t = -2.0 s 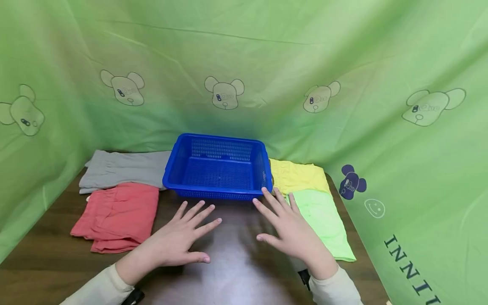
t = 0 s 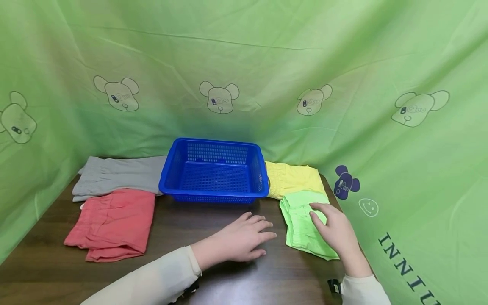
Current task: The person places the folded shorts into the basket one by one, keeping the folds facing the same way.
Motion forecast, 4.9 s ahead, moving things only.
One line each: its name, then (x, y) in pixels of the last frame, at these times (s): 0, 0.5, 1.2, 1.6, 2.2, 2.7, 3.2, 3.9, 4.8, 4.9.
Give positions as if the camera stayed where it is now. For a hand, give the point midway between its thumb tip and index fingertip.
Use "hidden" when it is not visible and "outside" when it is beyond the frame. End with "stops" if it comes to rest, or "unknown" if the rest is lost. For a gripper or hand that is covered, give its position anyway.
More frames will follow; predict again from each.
neon green folded shorts: (308, 222) (308, 222) (308, 222) (308, 222) (312, 223) (310, 223) (308, 223) (301, 227) (290, 229) (287, 229)
left hand: (276, 246) (295, 242) (307, 240) (317, 242) (314, 238) (312, 238) (311, 238) (305, 241) (292, 246) (290, 246)
right hand: (317, 210) (326, 211) (331, 214) (328, 218) (324, 223) (323, 225) (322, 225) (316, 228) (305, 231) (303, 232)

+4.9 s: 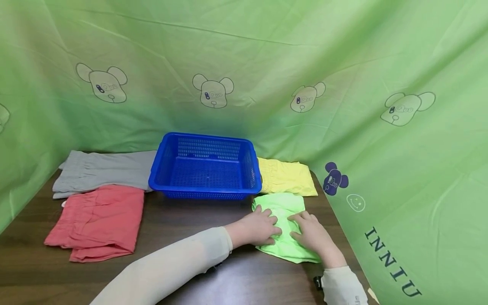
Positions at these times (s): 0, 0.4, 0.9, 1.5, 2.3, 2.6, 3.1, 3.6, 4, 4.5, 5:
neon green folded shorts: (284, 226) (277, 227) (270, 228) (262, 230) (248, 231) (243, 231) (234, 232) (224, 232) (218, 232) (214, 232) (214, 232)
left hand: (282, 241) (275, 242) (268, 244) (258, 245) (244, 246) (239, 246) (229, 247) (220, 247) (212, 247) (207, 247) (206, 244)
right hand: (295, 227) (289, 228) (282, 230) (273, 231) (260, 233) (256, 233) (246, 233) (238, 234) (231, 234) (226, 233) (228, 231)

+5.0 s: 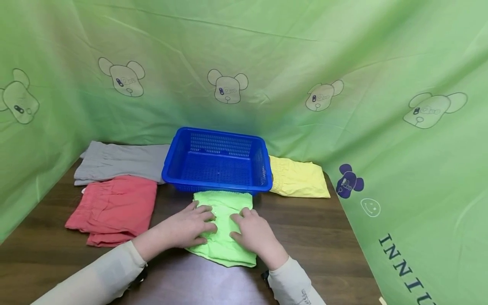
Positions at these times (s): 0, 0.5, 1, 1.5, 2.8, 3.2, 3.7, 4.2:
left hand: (214, 239) (214, 232) (209, 217) (199, 210) (204, 219) (205, 217) (211, 220) (212, 219)
right hand: (236, 227) (242, 224) (247, 217) (258, 213) (252, 223) (251, 221) stops

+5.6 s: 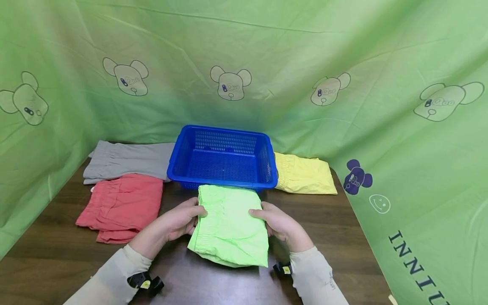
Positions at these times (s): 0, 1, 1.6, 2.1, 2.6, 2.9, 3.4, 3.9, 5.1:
neon green folded shorts: (230, 225) (230, 224) (230, 219) (231, 210) (233, 198) (233, 195) (232, 183) (232, 171) (230, 151)
left hand: (211, 211) (210, 207) (210, 201) (211, 192) (213, 181) (214, 179) (214, 168) (214, 155) (210, 137)
right hand: (254, 213) (258, 210) (261, 203) (262, 195) (263, 186) (263, 181) (263, 171) (261, 162) (258, 145)

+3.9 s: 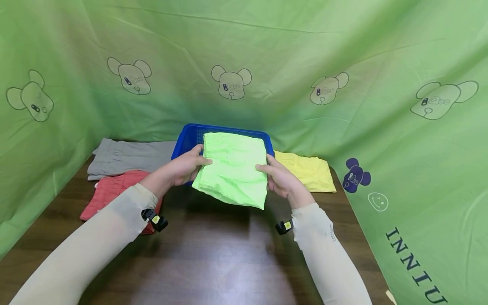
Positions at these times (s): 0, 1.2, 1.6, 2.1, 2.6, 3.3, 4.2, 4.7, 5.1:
neon green folded shorts: (233, 168) (230, 149) (230, 151) (229, 154) (228, 156) (226, 157) stops
left hand: (215, 152) (211, 135) (215, 139) (212, 143) (210, 148) (211, 149) (214, 151) (209, 153) (208, 154)
right hand: (261, 159) (258, 143) (259, 146) (257, 149) (255, 152) (252, 155) (250, 159) (250, 162) (250, 164)

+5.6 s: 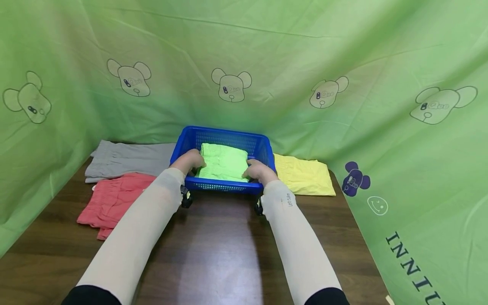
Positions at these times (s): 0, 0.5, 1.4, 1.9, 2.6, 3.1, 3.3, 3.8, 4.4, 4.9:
left hand: (207, 161) (206, 159) (207, 158) (210, 157) (205, 164) (187, 172) (176, 173) (154, 180) (132, 190) (130, 198)
right hand: (249, 168) (249, 168) (253, 171) (255, 165) (247, 167) (233, 173) (224, 176) (206, 183) (183, 194) (170, 202)

